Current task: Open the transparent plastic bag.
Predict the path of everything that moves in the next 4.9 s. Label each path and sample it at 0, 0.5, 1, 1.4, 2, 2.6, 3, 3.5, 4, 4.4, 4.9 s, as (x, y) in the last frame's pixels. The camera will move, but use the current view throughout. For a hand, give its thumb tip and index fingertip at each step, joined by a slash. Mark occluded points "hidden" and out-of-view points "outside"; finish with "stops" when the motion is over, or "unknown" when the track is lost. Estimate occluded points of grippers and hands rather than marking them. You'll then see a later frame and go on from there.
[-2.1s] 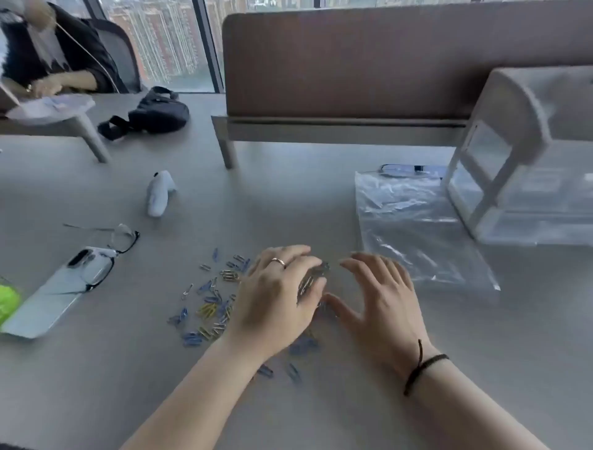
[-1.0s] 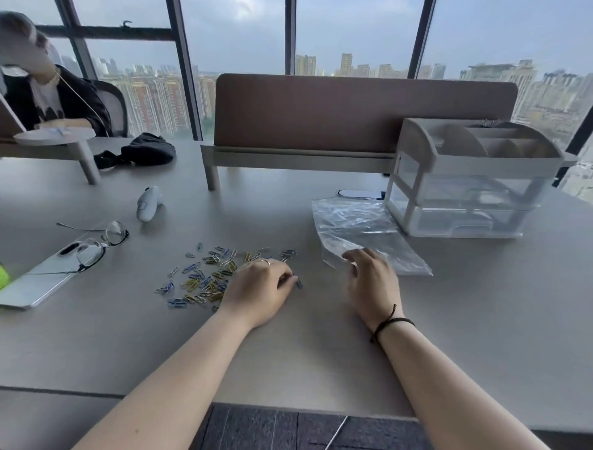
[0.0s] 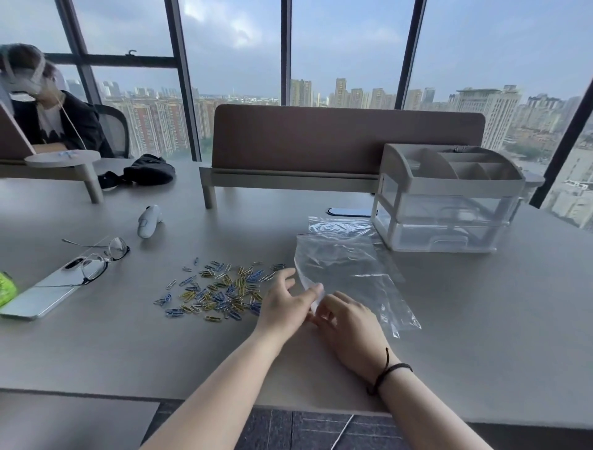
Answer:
transparent zip bag with red seal: (352, 282) (362, 266) (360, 276) (355, 310) (339, 371) (339, 445) outside outside outside outside outside
left hand: (321, 283)/(298, 269) (329, 274)/(324, 265) (335, 293)/(323, 270) (281, 261)/(310, 279) (298, 308)/(303, 292) (306, 436)/(315, 347) (256, 405)/(255, 390) outside/(139, 441) outside outside/(147, 449) (155, 426)/(148, 430)
right hand: (313, 316)/(324, 321) (336, 278)/(339, 288) (340, 291)/(338, 297) (329, 346)/(327, 353) (309, 375)/(305, 366) (328, 318)/(324, 343) outside/(242, 439) (256, 436)/(232, 442) outside (252, 449)/(228, 429) outside

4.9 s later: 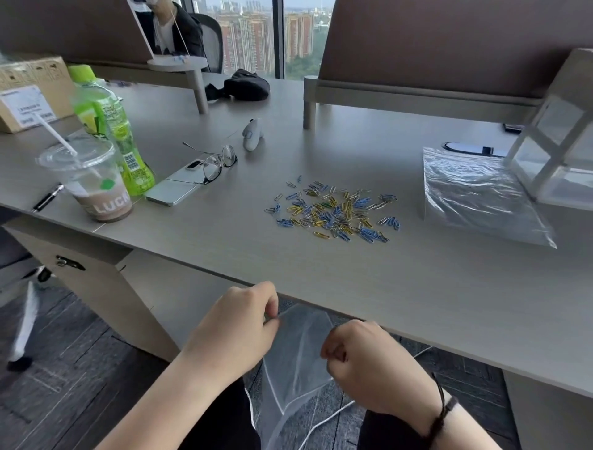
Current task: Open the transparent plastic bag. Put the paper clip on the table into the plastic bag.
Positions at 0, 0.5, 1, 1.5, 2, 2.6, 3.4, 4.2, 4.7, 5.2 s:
transparent zip bag with red seal: (295, 371) (296, 364) (291, 375) (299, 371) (312, 349) (308, 348) (310, 351) (307, 340) (306, 347) (306, 349)
bunch of colored paper clips: (335, 212) (335, 212) (335, 212) (335, 212) (335, 212) (327, 208) (325, 206) (320, 209) (312, 207) (310, 205)
left hand: (276, 314)/(272, 316) (265, 324)/(280, 329) (288, 331)/(285, 327) (278, 333)/(278, 333) (278, 326)/(282, 323) (280, 323)/(285, 317) (282, 319)/(286, 314) (279, 316)/(283, 311) stops
right hand: (336, 355)/(320, 353) (302, 362)/(330, 342) (294, 393)/(318, 325) (316, 374)/(339, 332) (362, 238)/(377, 218) (329, 251)/(340, 223) (324, 247)/(306, 259) (358, 188)/(359, 197) (336, 224)/(327, 241) (323, 253)/(296, 287)

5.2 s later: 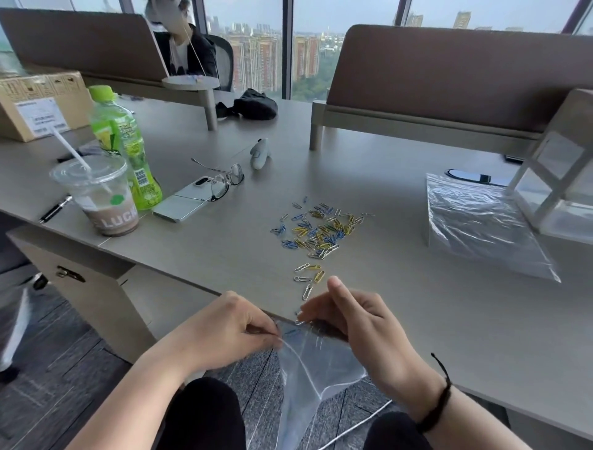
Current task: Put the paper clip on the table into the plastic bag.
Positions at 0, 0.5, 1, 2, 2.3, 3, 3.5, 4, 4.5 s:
transparent zip bag with red seal: (309, 379) (306, 379) (307, 382) (307, 378) (310, 371) (305, 379) (297, 395) (300, 384) (300, 387)
right hand: (330, 281)/(301, 314) (343, 223)/(315, 241) (300, 232)/(279, 258) (345, 220)/(336, 231) (333, 218)/(344, 206) (328, 290)/(322, 269) (304, 335)/(292, 344) (311, 279)/(298, 272) (322, 312)/(307, 313)

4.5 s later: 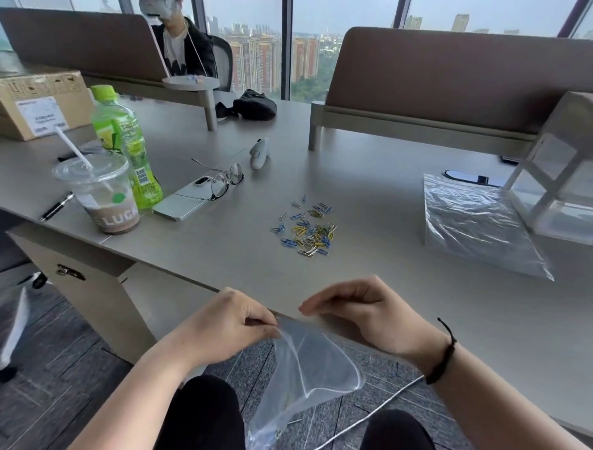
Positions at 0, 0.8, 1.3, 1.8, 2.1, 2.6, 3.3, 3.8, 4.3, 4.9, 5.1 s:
transparent zip bag with red seal: (298, 380) (306, 349) (305, 346) (316, 372) (331, 375) (334, 384) (336, 393) (332, 395) stops
bunch of colored paper clips: (309, 233) (304, 236) (295, 242) (314, 278) (327, 279) (324, 282) (325, 284) (323, 280) (324, 287) (323, 283) (323, 283)
left hand: (284, 332)/(283, 327) (284, 327)/(285, 326) (285, 324)/(285, 327) (298, 335)/(299, 331) (318, 336)/(312, 340) (319, 338)/(319, 336) (316, 341)/(318, 345) (321, 347)/(311, 349) (322, 347)/(313, 351) (325, 344)/(313, 349) (318, 345)/(311, 347)
right hand: (320, 307)/(305, 308) (288, 195)/(303, 189) (278, 223)/(262, 239) (304, 248)/(297, 259) (373, 240)/(359, 240) (361, 328)/(347, 283) (374, 288)/(358, 270) (352, 279)/(331, 297) (361, 238)/(338, 256) (347, 288)/(324, 317) (356, 277)/(328, 300)

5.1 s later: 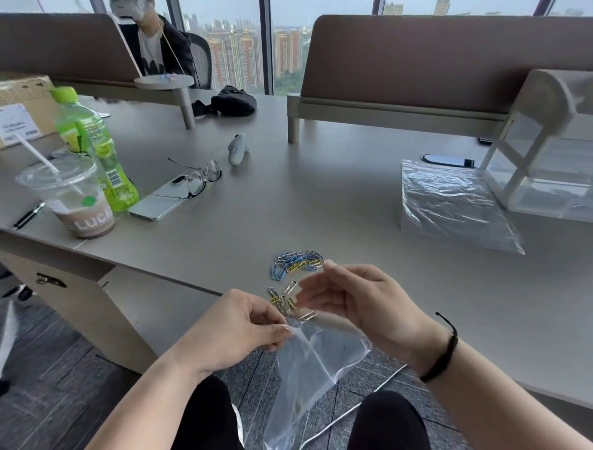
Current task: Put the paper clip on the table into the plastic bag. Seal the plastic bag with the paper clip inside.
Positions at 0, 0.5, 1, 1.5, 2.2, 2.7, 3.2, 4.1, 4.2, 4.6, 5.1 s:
transparent zip bag with red seal: (306, 379) (298, 381) (297, 383) (296, 383) (298, 377) (295, 379) (296, 379) (286, 397) (284, 399) (273, 437) (270, 394)
bunch of colored paper clips: (293, 271) (298, 260) (298, 264) (298, 264) (283, 268) (293, 318) (267, 438) outside outside outside outside
left hand: (294, 333)/(287, 336) (285, 333)/(281, 335) (290, 334)/(285, 332) (285, 333)/(283, 333) (284, 333)/(281, 333) (289, 330)/(283, 330) (284, 332)/(282, 331) (276, 349)/(275, 340) (270, 359)/(267, 353) (242, 376)/(245, 368) (245, 300)/(262, 313)
right hand: (324, 263)/(299, 288) (270, 299)/(260, 302) (310, 325)/(292, 326) (307, 317)/(295, 304) (277, 254)/(267, 251) (296, 302)/(282, 303) (337, 250)/(303, 257) (291, 358)/(281, 321) (308, 343)/(292, 326) (288, 363)/(282, 319) (361, 273)/(354, 283)

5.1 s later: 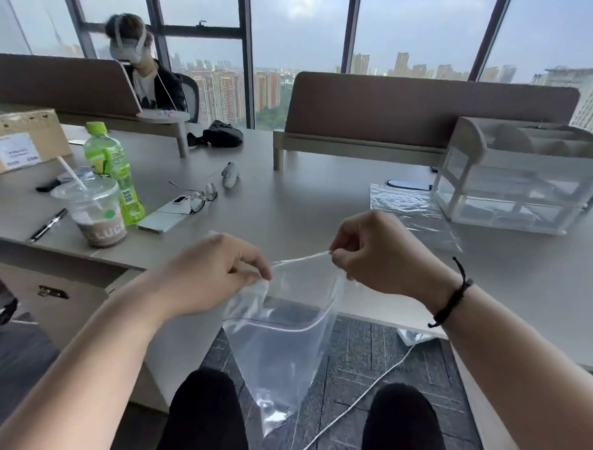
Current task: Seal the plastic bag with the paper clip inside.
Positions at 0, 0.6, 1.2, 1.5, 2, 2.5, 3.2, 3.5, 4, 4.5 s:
transparent zip bag with red seal: (278, 339) (366, 283) (344, 273) (339, 266) (343, 271) (346, 263) (354, 243) (355, 247) (355, 242) (352, 248)
bunch of colored paper clips: (275, 416) (387, 354) (366, 338) (357, 332) (345, 323) (348, 319) (392, 301) (390, 301) (381, 296) (356, 296)
left hand: (257, 275)/(271, 281) (336, 208)/(327, 213) (338, 211)/(330, 215) (329, 198)/(325, 198) (320, 199)/(320, 189) (315, 192)/(311, 187) (394, 292)/(415, 282) (400, 300)/(420, 284) (392, 268)/(407, 267) (380, 276)/(394, 252)
right hand: (339, 251)/(335, 259) (419, 206)/(416, 210) (387, 224)/(391, 235) (384, 209)/(391, 216) (390, 208)/(395, 201) (387, 193)/(395, 191) (394, 199)/(401, 193) (390, 201)/(396, 195) (395, 201)/(402, 195) (387, 205)/(393, 198)

